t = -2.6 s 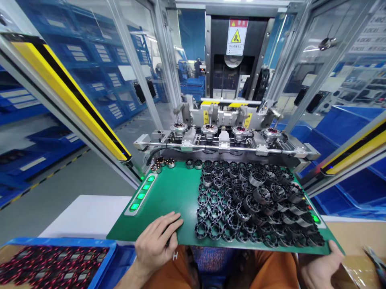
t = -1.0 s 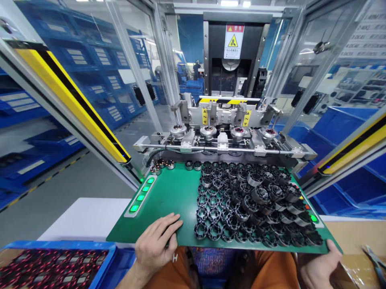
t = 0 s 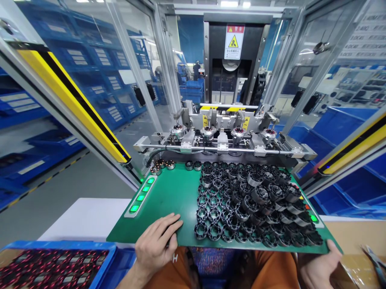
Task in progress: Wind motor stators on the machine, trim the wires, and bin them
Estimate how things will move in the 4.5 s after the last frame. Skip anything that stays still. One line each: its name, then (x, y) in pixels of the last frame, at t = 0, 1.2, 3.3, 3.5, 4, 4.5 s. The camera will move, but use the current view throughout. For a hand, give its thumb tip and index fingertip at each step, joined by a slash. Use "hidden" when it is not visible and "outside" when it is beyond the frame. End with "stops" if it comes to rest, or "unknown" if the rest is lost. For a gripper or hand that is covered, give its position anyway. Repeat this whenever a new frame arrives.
right hand: (321, 240)/(319, 231) (320, 238)/(318, 230) (321, 239)/(318, 225) (322, 241)/(319, 224) (322, 242)/(319, 225) (321, 238)/(315, 229)

